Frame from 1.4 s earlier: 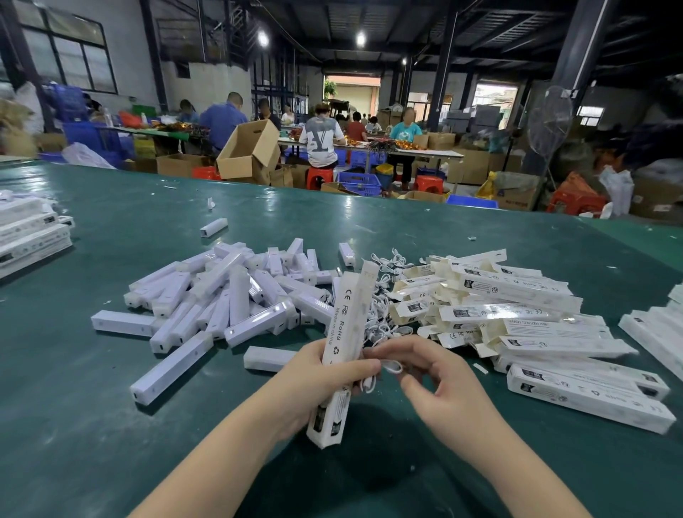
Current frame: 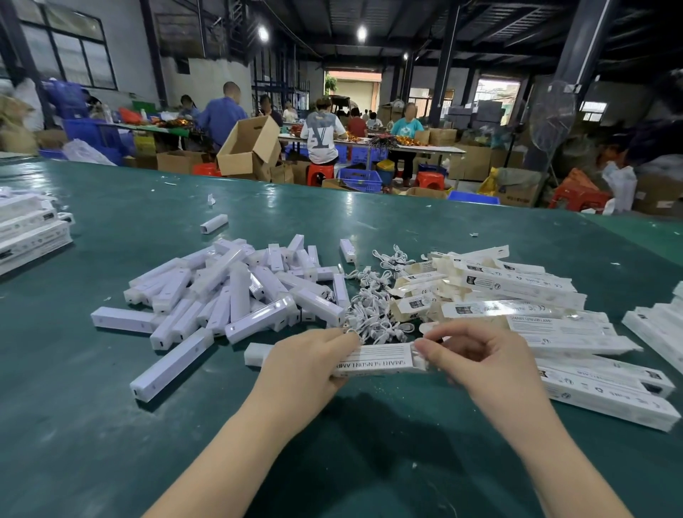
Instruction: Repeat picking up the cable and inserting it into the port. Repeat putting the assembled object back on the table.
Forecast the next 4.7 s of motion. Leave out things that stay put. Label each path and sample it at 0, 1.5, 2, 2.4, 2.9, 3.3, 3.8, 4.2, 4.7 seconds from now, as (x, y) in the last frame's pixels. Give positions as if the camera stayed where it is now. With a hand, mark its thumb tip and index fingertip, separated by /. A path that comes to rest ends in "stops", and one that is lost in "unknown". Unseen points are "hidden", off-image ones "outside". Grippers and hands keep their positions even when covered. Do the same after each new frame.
white printed carton: (347, 360) (344, 358) (342, 349) (344, 356) (345, 353) (342, 354) (400, 342) (556, 333) (609, 392)
left hand: (333, 382)/(342, 363) (346, 371)/(334, 364) (342, 362)/(337, 351) (340, 382)/(340, 358) (335, 384)/(336, 362) (343, 365)/(342, 347) (378, 370)/(374, 347) (388, 369)/(387, 328) (375, 376)/(386, 382)
right hand: (410, 346)/(420, 335) (405, 345)/(404, 338) (379, 368)/(374, 321) (409, 346)/(401, 327) (409, 338)/(391, 311) (377, 366)/(386, 304) (420, 338)/(414, 322) (477, 310)/(469, 307) (450, 348)/(442, 311)

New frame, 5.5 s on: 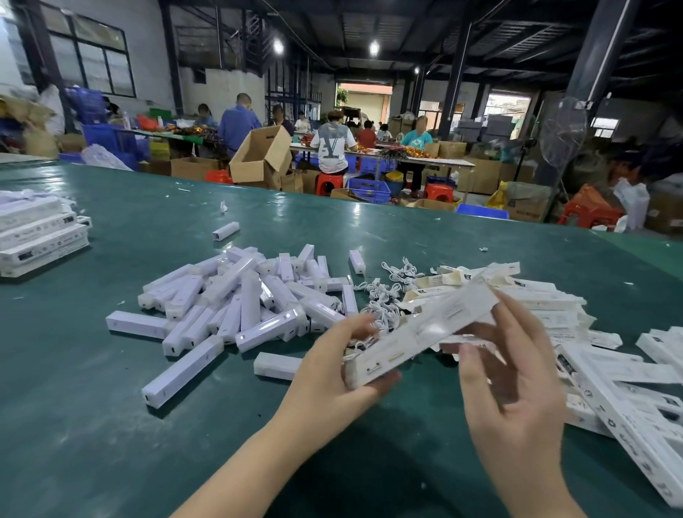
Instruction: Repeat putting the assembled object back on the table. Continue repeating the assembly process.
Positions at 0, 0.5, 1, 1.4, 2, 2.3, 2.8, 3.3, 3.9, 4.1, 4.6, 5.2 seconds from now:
white printed carton: (422, 335) (330, 325) (332, 343) (328, 333) (335, 337) (339, 339) (353, 309) (336, 318) (360, 352) (357, 353) (343, 368) (358, 364)
white bar lamp: (281, 366) (281, 366) (281, 366) (281, 366) (281, 366) (281, 366) (281, 366) (381, 381) (488, 350) (448, 345) (436, 389) hidden
left hand: (398, 376)/(385, 322) (346, 313)/(373, 336) (348, 322)/(356, 329) (354, 325)/(358, 331) (363, 331)/(365, 332) (366, 331)/(372, 337) (355, 359)/(347, 355) (379, 353)/(363, 351) (359, 368)/(342, 350) (354, 366)/(339, 342) (334, 370)/(333, 365) (350, 373)/(341, 368)
right hand: (466, 342)/(483, 284) (340, 425)/(364, 362) (368, 406)/(382, 364) (379, 385)/(376, 386) (387, 380)/(389, 374) (376, 382)/(376, 351) (399, 383)/(389, 341) (379, 385)/(379, 362) (481, 325)/(469, 319) (457, 336)/(445, 326) (424, 366)/(426, 382) (398, 368)/(404, 346)

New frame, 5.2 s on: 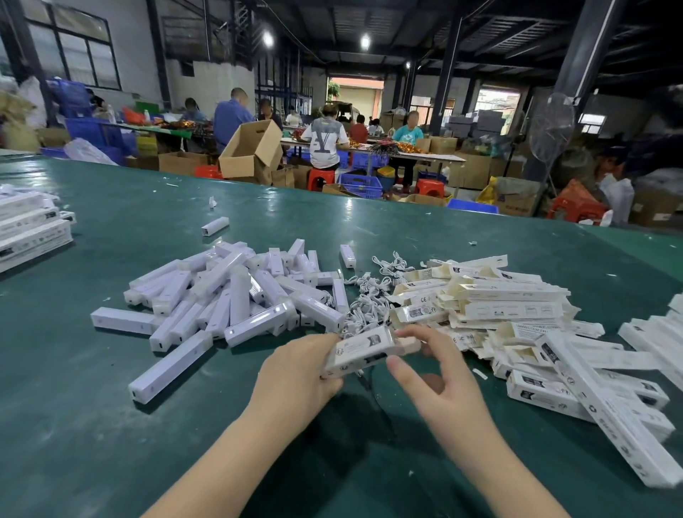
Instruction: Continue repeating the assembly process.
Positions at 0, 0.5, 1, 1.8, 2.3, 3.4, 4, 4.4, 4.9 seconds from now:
white printed carton: (347, 356) (287, 303) (382, 347) (352, 312) (383, 341) (344, 319) (352, 343) (351, 358) (352, 352)
coiled white cable: hidden hidden hidden (416, 382) (394, 398) (377, 367) (427, 337) (422, 354) (422, 342)
left hand: (339, 365)/(331, 360) (329, 297)/(325, 317) (368, 384)/(365, 383) (364, 356)/(364, 357) (389, 390)/(386, 378) (378, 355)/(375, 355) (332, 358)/(333, 342) (323, 365)/(340, 348) (324, 356)/(344, 340)
right hand: (385, 358)/(391, 336) (393, 366)/(393, 328) (376, 375)/(377, 341) (399, 385)/(394, 377) (376, 402)/(368, 360) (368, 382)/(367, 346) (425, 344)/(421, 323) (418, 358)/(420, 345) (418, 350)/(425, 339)

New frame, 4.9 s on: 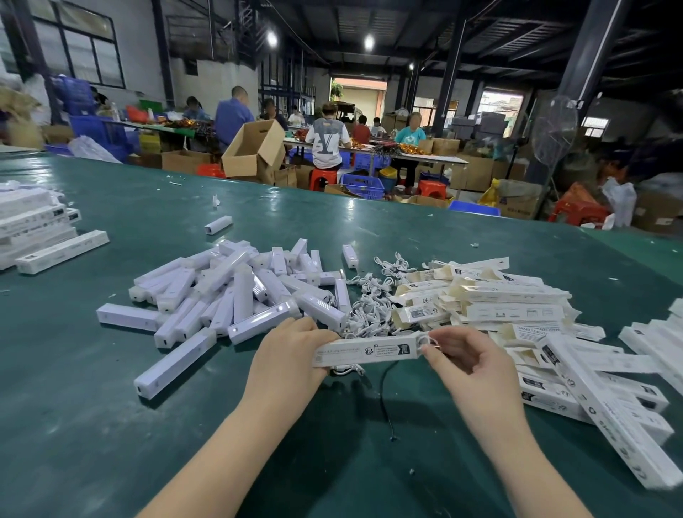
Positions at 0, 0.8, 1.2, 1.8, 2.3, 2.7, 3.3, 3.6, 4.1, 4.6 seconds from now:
white printed carton: (355, 351) (369, 350) (364, 341) (370, 353) (377, 353) (379, 354) (406, 350) (523, 315) (646, 493) (646, 493)
left hand: (328, 354)/(347, 339) (353, 366)/(356, 355) (347, 362)/(351, 353) (353, 369)/(360, 355) (358, 370)/(366, 353) (358, 369)/(368, 347) (373, 385)/(396, 341) (365, 345)/(367, 317) (351, 358)/(370, 358) (354, 364)/(374, 369)
right hand: (421, 350)/(428, 340) (432, 345)/(421, 325) (404, 354)/(407, 311) (433, 335)/(419, 315) (439, 333)/(421, 315) (442, 331)/(428, 311) (401, 354)/(406, 328) (477, 312)/(463, 311) (429, 364)/(431, 340) (435, 337)/(451, 298)

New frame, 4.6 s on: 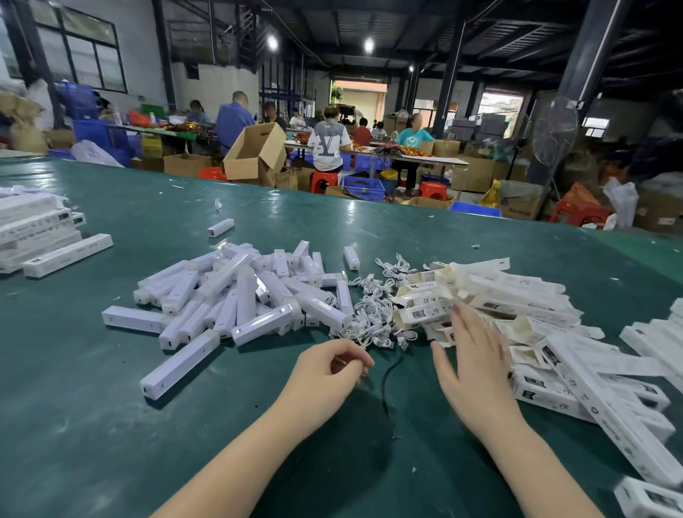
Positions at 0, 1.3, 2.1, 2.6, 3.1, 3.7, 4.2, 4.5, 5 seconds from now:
white printed carton: (512, 302) (330, 313) (328, 341) (330, 342) (333, 342) (333, 344) (335, 342) (335, 343) (353, 327)
left hand: (356, 364)/(376, 370) (359, 319)/(366, 328) (347, 333)/(350, 340) (349, 334)/(353, 338) (349, 332)/(359, 339) (353, 336)/(362, 344) (354, 336)/(362, 340) (355, 334)/(364, 344) (379, 370)/(383, 363)
right hand: (436, 338)/(451, 299) (367, 384)/(369, 348) (388, 369)/(388, 363) (407, 357)/(395, 353) (396, 368)/(398, 354) (391, 384)/(385, 380) (392, 365)/(386, 351) (387, 368)/(373, 346) (354, 420)/(362, 342)

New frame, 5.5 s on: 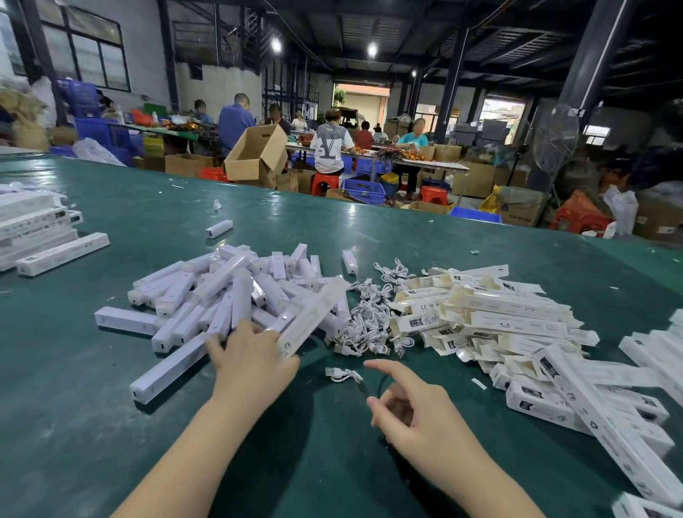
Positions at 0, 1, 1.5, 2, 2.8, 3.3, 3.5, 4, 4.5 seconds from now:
white printed carton: (309, 318) (363, 348) (352, 342) (346, 337) (351, 352) (357, 349) (349, 321) (358, 325) (362, 354)
white bar lamp: (277, 326) (477, 326) (460, 334) (478, 327) (461, 344) hidden hidden hidden hidden
coiled white cable: (344, 375) (344, 375) (344, 375) (344, 375) (344, 375) (344, 375) (344, 375) (365, 372) (380, 384)
left hand: (290, 350)/(284, 348) (336, 365)/(330, 349) (350, 352)/(322, 347) (335, 351)/(317, 345) (339, 364)/(322, 356) (344, 364)/(328, 358) (331, 355)/(327, 356) (359, 368)/(350, 366) (373, 386)/(376, 375)
right hand: (367, 403)/(358, 369) (493, 325)/(503, 314) (475, 328)/(481, 312) (492, 323)/(501, 318) (469, 331)/(501, 313) (409, 353)/(398, 331) (405, 350)/(413, 322) (377, 392)/(363, 374) (382, 380)/(375, 361)

